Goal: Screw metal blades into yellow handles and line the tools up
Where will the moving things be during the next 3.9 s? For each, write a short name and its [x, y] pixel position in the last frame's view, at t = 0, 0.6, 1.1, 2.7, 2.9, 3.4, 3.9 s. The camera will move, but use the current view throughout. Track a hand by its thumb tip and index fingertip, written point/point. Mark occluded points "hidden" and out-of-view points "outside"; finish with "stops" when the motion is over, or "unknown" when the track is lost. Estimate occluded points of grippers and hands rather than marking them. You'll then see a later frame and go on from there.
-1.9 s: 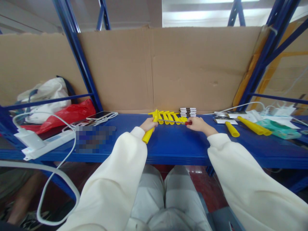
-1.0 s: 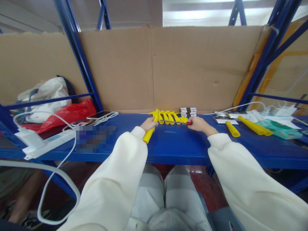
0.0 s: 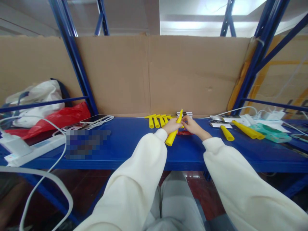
right hand: [179, 121]/[180, 121] [183, 123]/[180, 123] [182, 123]/[181, 124] [189, 120]/[188, 122] [185, 117]/[182, 120] stops

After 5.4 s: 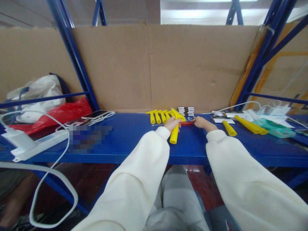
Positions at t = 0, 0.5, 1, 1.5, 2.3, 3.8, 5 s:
yellow scraper handle: [176, 128] [175, 128] [174, 130] [166, 128] [154, 126] [157, 128] [157, 128]
red-handled screwdriver: [183, 124] [183, 124] [183, 124] [184, 122] [184, 120] [188, 116] [188, 116]
right hand: [195, 124]/[189, 125] [195, 122]/[187, 121] [191, 120]/[184, 120] [181, 126]/[181, 126] [186, 122]/[184, 120] [189, 118]/[188, 117] [190, 118]/[188, 117]

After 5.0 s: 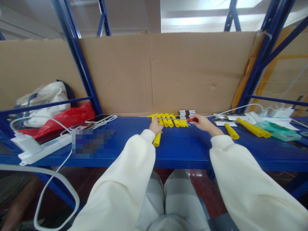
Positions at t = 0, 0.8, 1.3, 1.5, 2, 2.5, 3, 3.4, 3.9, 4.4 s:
right hand: [191, 122]/[190, 120] [193, 123]/[192, 121] [193, 123]/[192, 122] [192, 124]/[192, 123] stops

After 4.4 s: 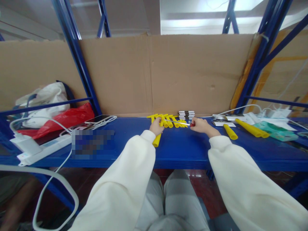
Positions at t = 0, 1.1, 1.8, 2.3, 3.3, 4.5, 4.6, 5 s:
yellow scraper handle: [158, 132] [158, 132] [158, 132] [158, 132] [159, 131] [169, 132] stops
red-handled screwdriver: [190, 124] [189, 125] [189, 125] [189, 125] [186, 130] [183, 132] stops
left hand: [163, 127]/[162, 120] [162, 127]/[162, 119] [163, 128]/[162, 119] [162, 128]/[162, 119] [164, 125]/[164, 116] [173, 128]/[177, 120] stops
right hand: [192, 127]/[191, 126] [192, 127]/[191, 126] [191, 128]/[191, 128] [191, 128]/[191, 128] [189, 133]/[187, 132] [178, 122]/[177, 123] stops

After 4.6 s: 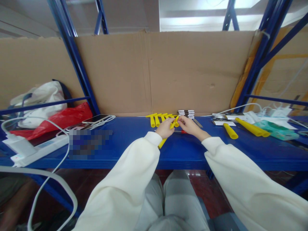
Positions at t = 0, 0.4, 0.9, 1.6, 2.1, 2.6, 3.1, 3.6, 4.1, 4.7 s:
yellow scraper handle: [168, 132] [168, 132] [166, 132] [171, 132] [190, 125] [174, 118] [170, 125] stops
metal scraper blade: hidden hidden hidden hidden hidden hidden [183, 122] [184, 121] [197, 121] [197, 122]
left hand: [173, 128]/[177, 120] [173, 127]/[177, 119] [172, 125]/[174, 116] [178, 125]/[179, 116] [194, 119]/[195, 117] [179, 116]/[185, 106] [169, 127]/[180, 123] stops
right hand: [177, 121]/[177, 122] [178, 121]/[177, 122] [189, 118]/[186, 119] [195, 119]/[193, 121] [203, 113]/[201, 114] [191, 123]/[190, 125] [188, 122]/[187, 124] [184, 119]/[184, 121] [196, 120]/[199, 122] [197, 121]/[201, 121]

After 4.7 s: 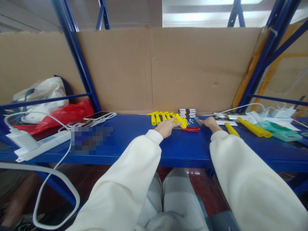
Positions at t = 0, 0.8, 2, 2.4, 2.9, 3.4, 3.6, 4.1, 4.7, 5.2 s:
yellow scraper handle: [172, 124] [172, 124] [167, 120] [169, 121] [181, 118] [154, 110] [148, 114] [148, 118] stops
left hand: [171, 126]/[182, 122] [170, 127]/[182, 123] [167, 123]/[172, 110] [168, 125]/[173, 112] [174, 127]/[176, 118] [152, 113]/[150, 109] [147, 116]/[145, 115] [151, 122]/[150, 120] [152, 123]/[152, 120] [153, 124]/[153, 121]
right hand: [198, 120]/[202, 121] [182, 120]/[175, 118] [182, 114]/[181, 116] [175, 120]/[174, 115] [192, 111]/[193, 110] [188, 107]/[185, 108] [186, 108]/[182, 109] [182, 110]/[180, 112] [181, 112]/[180, 113] [181, 113]/[180, 114]

